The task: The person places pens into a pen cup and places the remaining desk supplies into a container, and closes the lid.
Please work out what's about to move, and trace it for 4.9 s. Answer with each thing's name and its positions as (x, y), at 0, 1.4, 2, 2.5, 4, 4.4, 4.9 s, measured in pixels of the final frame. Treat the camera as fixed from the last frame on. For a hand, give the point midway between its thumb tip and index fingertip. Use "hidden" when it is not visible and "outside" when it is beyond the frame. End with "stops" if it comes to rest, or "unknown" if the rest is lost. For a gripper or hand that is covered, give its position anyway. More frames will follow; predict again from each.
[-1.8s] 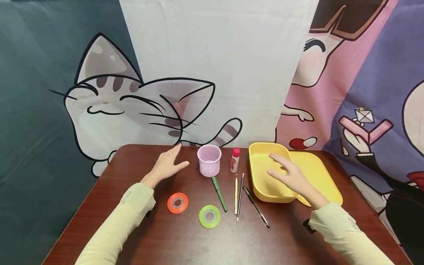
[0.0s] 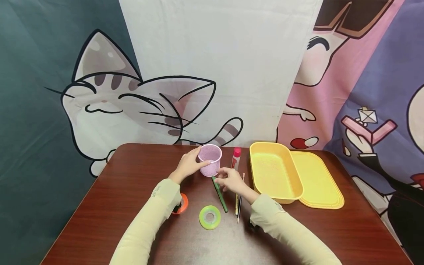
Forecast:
green pen: (220, 194) (221, 197) (225, 199) (228, 192) (226, 144) (221, 145) (217, 149)
right hand: (215, 178) (214, 186) (218, 186) (223, 175) (234, 134) (229, 135) (223, 141)

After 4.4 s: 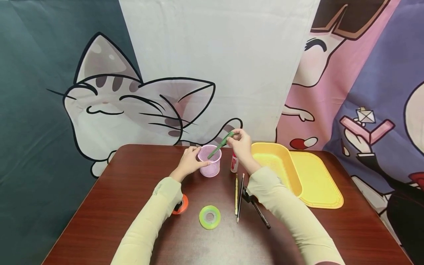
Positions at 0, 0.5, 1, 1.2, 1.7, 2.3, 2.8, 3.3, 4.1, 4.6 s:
green pen: (221, 145) (216, 149) (214, 155) (213, 156) stops
right hand: (229, 135) (223, 142) (219, 148) (218, 148) (221, 149) (224, 153) (226, 160) (227, 168) (230, 175) (227, 178)

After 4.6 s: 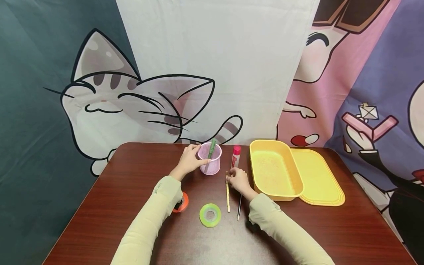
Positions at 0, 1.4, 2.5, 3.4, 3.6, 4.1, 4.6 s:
yellow pen: (228, 193) (225, 192) (222, 179) (227, 143) (227, 142) (223, 142) (218, 149)
right hand: (228, 177) (222, 177) (222, 157) (239, 127) (239, 127) (230, 130) (223, 136)

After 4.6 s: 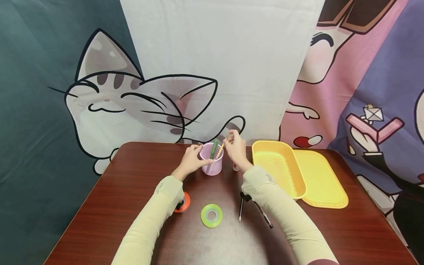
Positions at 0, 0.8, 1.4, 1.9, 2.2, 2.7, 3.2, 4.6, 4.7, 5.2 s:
black and clear pen: (259, 208) (259, 208) (259, 208) (259, 208) (259, 208) (259, 208) (260, 211) (249, 220) (249, 219) (246, 211)
dark pencil: (242, 201) (242, 201) (242, 201) (242, 201) (242, 201) (242, 201) (241, 196) (233, 195) stops
right hand: (226, 137) (223, 141) (229, 146) (234, 159) (236, 172) (239, 185) (241, 191) (237, 203) (237, 202) (238, 191)

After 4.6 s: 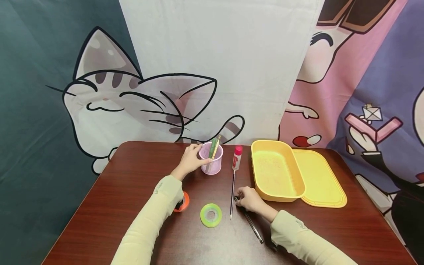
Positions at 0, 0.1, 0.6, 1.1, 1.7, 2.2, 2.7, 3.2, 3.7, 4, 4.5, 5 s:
black and clear pen: (248, 219) (248, 219) (245, 210) (240, 190) (236, 165) (232, 149) (229, 141) (226, 141) (222, 145) (220, 148) (218, 151) (217, 152)
right hand: (237, 202) (236, 202) (237, 190) (239, 169) (244, 148) (244, 134) (242, 128) (236, 129) (230, 133) (227, 136) (222, 140) (221, 142)

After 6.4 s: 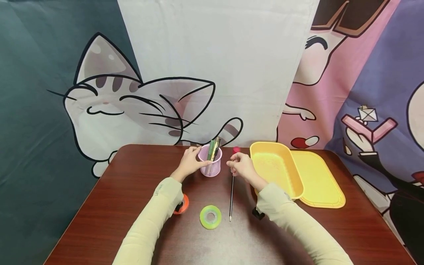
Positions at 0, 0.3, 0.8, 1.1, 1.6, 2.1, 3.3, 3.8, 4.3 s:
dark pencil: (232, 197) (232, 197) (232, 197) (232, 196) (232, 196) (234, 197) (230, 198) (226, 187) (227, 165)
right hand: (228, 163) (228, 169) (230, 176) (231, 177) (233, 177) (233, 179) (231, 176) (229, 162) (234, 143)

